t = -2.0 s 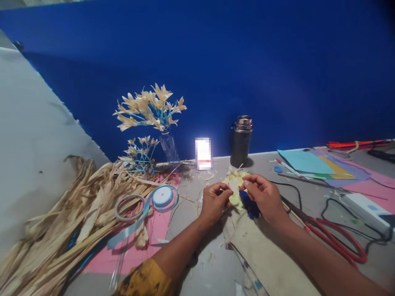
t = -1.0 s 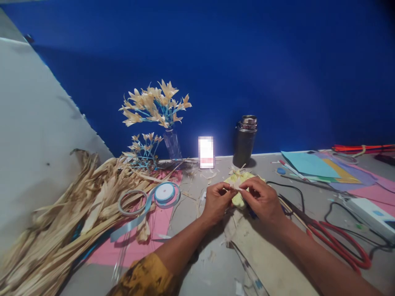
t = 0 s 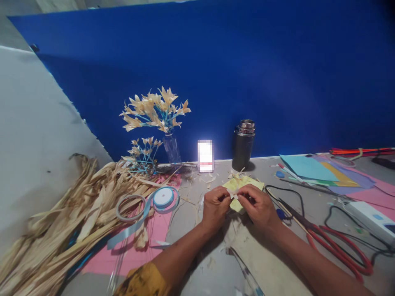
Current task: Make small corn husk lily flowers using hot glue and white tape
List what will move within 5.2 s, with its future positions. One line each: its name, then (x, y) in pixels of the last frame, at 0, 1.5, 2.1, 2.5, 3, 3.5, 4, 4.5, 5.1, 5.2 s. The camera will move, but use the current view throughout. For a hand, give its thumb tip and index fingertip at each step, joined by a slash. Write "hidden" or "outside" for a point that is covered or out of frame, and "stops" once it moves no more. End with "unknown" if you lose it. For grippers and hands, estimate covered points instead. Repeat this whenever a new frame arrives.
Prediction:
small corn husk flower: (234, 195) (238, 193) (236, 190) (237, 192) (242, 192) (242, 194) (237, 192) (230, 189) (234, 197) (235, 196)
left hand: (232, 197)/(233, 204) (241, 194)/(242, 202) (236, 193)/(237, 201) (239, 192)/(238, 203) (242, 195)/(242, 199) (240, 196)/(236, 199) (235, 192)/(234, 195) (235, 189)/(231, 193) (241, 197)/(234, 202) (240, 198)/(235, 203)
right hand: (239, 195)/(238, 199) (239, 192)/(243, 201) (239, 192)/(239, 199) (239, 192)/(241, 198) (242, 192)/(244, 198) (239, 194)/(242, 199) (239, 193)/(239, 200) (237, 196)/(235, 199) (251, 180)/(248, 196) (244, 186)/(240, 192)

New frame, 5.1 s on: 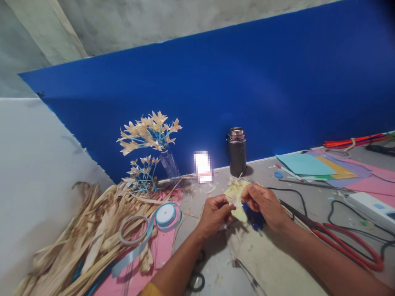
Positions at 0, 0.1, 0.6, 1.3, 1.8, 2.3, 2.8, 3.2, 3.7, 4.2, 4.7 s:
small corn husk flower: (232, 206) (233, 204) (237, 207) (233, 202) (234, 202) (232, 201) (235, 202) (235, 201) (235, 202) (229, 201) (226, 198)
left hand: (238, 205)/(234, 210) (238, 206)/(234, 211) (238, 210)/(237, 213) (237, 203)/(233, 207) (239, 206)/(232, 208) (235, 202)/(230, 206) (235, 204)/(231, 205) (235, 204)/(233, 202) (235, 203)/(232, 206) (234, 201)/(229, 204) (232, 200)/(228, 204)
right hand: (245, 186)/(245, 203) (239, 194)/(238, 200) (237, 202)/(245, 210) (236, 204)/(235, 206) (235, 204)/(234, 207) (233, 203)/(233, 205) (238, 199)/(241, 207) (239, 199)/(242, 207) (238, 200)/(240, 208) (239, 196)/(238, 204) (238, 198)/(243, 207)

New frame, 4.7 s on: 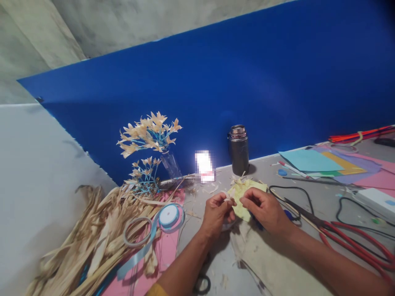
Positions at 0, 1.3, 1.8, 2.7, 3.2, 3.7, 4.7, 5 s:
small corn husk flower: (229, 197) (235, 200) (224, 188) (208, 228) (203, 218) (199, 217) (223, 219) (220, 235)
left hand: (236, 199)/(232, 204) (234, 202)/(234, 205) (230, 190)/(222, 191) (212, 230)/(206, 236) (204, 222)/(199, 227) (203, 220)/(198, 225) (182, 210)/(182, 220) (164, 220)/(158, 238)
right hand: (241, 198)/(247, 206) (240, 199)/(246, 208) (245, 191)/(249, 208) (217, 226)/(217, 234) (222, 234)/(221, 241) (222, 236)/(222, 242) (224, 209)/(229, 217) (221, 223)/(225, 232)

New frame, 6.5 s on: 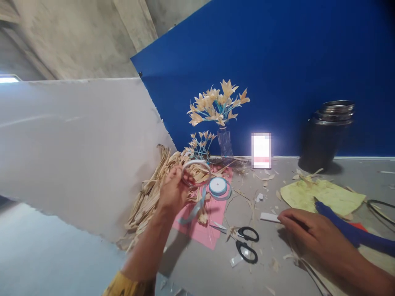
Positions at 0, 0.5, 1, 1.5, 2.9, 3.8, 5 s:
white tape roll: (196, 172) (263, 223) (269, 239) (257, 251) (209, 247) (223, 247) (225, 252)
black-handled scissors: (236, 236) (236, 236) (236, 236) (236, 236) (245, 235) (272, 246) (262, 243)
left hand: (185, 168)/(185, 175) (253, 196)/(246, 205) (261, 207)/(259, 212) (254, 220)/(255, 221) (214, 227)/(215, 229) (220, 219)/(226, 220) (224, 223)/(225, 229)
right hand: (278, 218)/(279, 228) (285, 220)/(277, 206) (291, 225)/(285, 227) (288, 209)/(286, 215) (259, 243)/(259, 246) (272, 262)/(280, 263) (277, 274)/(266, 247)

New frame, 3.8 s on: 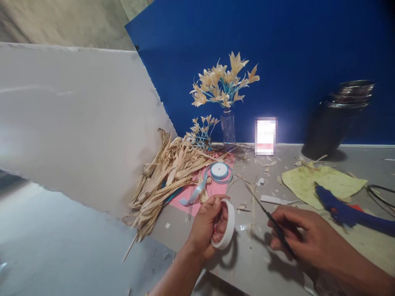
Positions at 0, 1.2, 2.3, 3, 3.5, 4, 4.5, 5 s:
white tape roll: (223, 224) (225, 228) (183, 190) (187, 187) stops
black-handled scissors: (272, 222) (262, 220) (263, 218) (274, 209) (307, 232) (295, 243) (293, 233) (293, 233)
short white tape strip: hidden hidden hidden hidden (297, 228) (279, 223) (267, 202) (271, 198)
left hand: (222, 198)/(227, 200) (226, 202)/(226, 207) (181, 175)/(182, 171) (228, 166)/(225, 174) (303, 248)/(310, 255) (283, 211)/(279, 216) (272, 189)/(264, 198) (273, 199)/(268, 197)
right hand: (270, 236)/(278, 237) (273, 246)/(264, 224) (271, 227)/(276, 232) (286, 225)/(288, 221) (331, 248)/(338, 261) (312, 257)/(318, 260) (264, 199)/(271, 207) (270, 201)/(280, 213)

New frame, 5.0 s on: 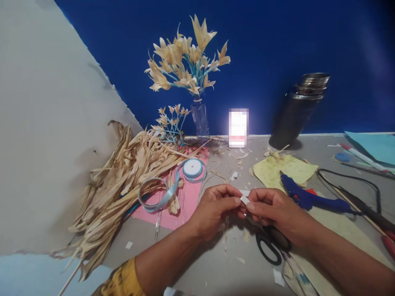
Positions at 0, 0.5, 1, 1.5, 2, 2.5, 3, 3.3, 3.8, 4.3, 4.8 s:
short white tape strip: (244, 200) (245, 201) (244, 201) (246, 209) (247, 216) (241, 206) (244, 208) (245, 209) (247, 210) (248, 212) (245, 205)
left hand: (247, 202)/(242, 198) (237, 200)/(232, 199) (243, 203)/(242, 203) (251, 210)/(245, 212) (251, 215)/(245, 217) (240, 207)/(236, 207) (244, 203)/(240, 208) (247, 204)/(245, 211) (248, 207)/(244, 210) (250, 207)/(248, 211) (249, 208)/(244, 210)
right hand: (244, 205)/(253, 213) (250, 192)/(244, 205) (242, 201)/(249, 208) (242, 212)/(252, 215) (244, 217)/(252, 219) (242, 204)/(244, 211) (249, 202)/(244, 208) (250, 203)/(245, 209) (252, 204)/(248, 211) (252, 203)/(250, 213) (253, 204)/(248, 216)

